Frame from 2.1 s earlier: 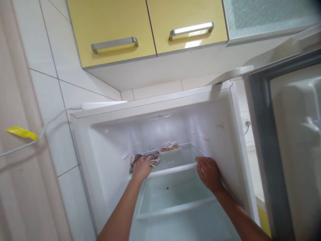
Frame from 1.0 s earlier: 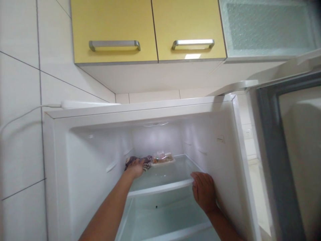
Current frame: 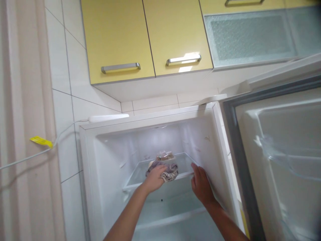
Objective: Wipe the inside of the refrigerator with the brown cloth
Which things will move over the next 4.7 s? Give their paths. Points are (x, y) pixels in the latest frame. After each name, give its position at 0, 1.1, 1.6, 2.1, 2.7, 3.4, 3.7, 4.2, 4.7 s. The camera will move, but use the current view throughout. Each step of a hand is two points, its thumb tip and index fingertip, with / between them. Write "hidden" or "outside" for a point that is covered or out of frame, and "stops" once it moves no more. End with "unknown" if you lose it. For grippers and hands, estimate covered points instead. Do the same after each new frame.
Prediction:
brown patterned cloth: hidden (186, 155) (176, 171) (139, 182) (122, 168) (137, 153) (139, 151) (136, 156) (116, 178)

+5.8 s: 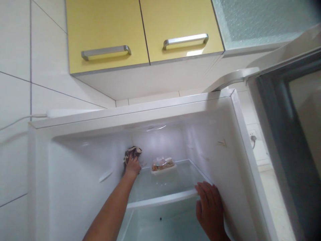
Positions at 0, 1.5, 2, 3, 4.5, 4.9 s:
brown patterned cloth: (132, 156) (124, 145) (131, 144) (140, 164) (136, 148) (174, 145)
left hand: (138, 168)/(140, 168) (128, 158)/(131, 160) (138, 156)/(138, 154) (145, 165)/(144, 162) (140, 145)/(135, 146) (176, 147)/(180, 144)

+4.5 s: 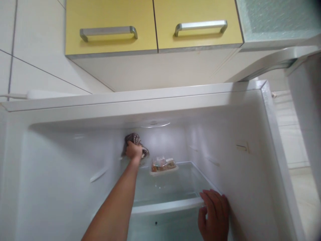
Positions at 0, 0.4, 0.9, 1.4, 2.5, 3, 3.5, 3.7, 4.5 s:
brown patterned cloth: (135, 145) (176, 145) (143, 140) (138, 149) (206, 160) (215, 165) (194, 147) (191, 147) (203, 156)
left hand: (139, 142)/(134, 142) (178, 147)/(182, 145) (148, 144)/(144, 141) (144, 146)/(140, 147) (206, 176)/(208, 172) (182, 206)/(188, 187) (135, 211)/(131, 199) (135, 212)/(131, 200) (131, 213)/(130, 202)
right hand: (206, 208)/(200, 197) (206, 206)/(201, 196) (206, 208)/(200, 196) (206, 208)/(200, 196) (218, 227)/(203, 199) (208, 189)/(201, 170) (188, 157)/(184, 154) (185, 155)/(184, 156) (198, 168)/(191, 165)

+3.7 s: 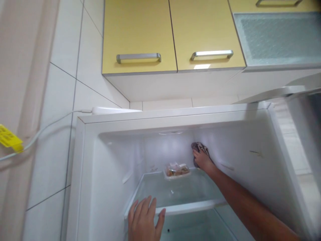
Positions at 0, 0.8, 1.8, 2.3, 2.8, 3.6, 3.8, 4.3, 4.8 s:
brown patterned cloth: (201, 153) (216, 160) (204, 140) (196, 140) (205, 150) (211, 161) (208, 159) (184, 148) (209, 137)
left hand: (161, 211)/(156, 200) (159, 211)/(156, 202) (159, 212)/(155, 201) (158, 213)/(155, 202) (155, 212)/(155, 203) stops
right hand: (196, 160)/(194, 161) (212, 171)/(205, 169) (201, 148)/(198, 145) (196, 151)/(192, 147) (204, 164)/(199, 160) (201, 166)/(200, 163) (201, 162)/(198, 163) (189, 150)/(190, 150) (211, 131)/(209, 132)

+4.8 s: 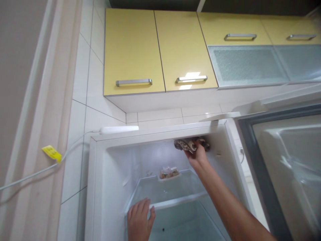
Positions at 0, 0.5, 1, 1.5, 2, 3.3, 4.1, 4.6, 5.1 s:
brown patterned cloth: (192, 145) (205, 145) (190, 144) (181, 143) (212, 147) (205, 146) (162, 149) (143, 151) (141, 154)
left hand: (151, 207)/(150, 201) (151, 207)/(150, 200) (150, 209)/(151, 202) (150, 210)/(151, 202) (150, 208)/(151, 202) (150, 208)/(151, 202) (150, 210)/(152, 203) (139, 173)/(140, 170) (133, 150)/(138, 147)
right hand: (193, 140)/(191, 140) (198, 143)/(201, 141) unknown

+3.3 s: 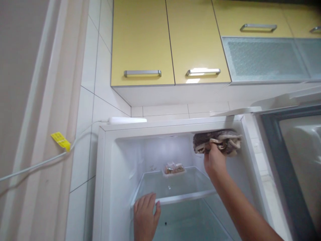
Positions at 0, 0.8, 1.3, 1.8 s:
brown patterned cloth: (217, 143) (169, 144) (149, 145) (147, 148)
left hand: (156, 202)/(157, 196) (155, 204)/(157, 197) (145, 166)/(146, 164) (140, 143)/(144, 140)

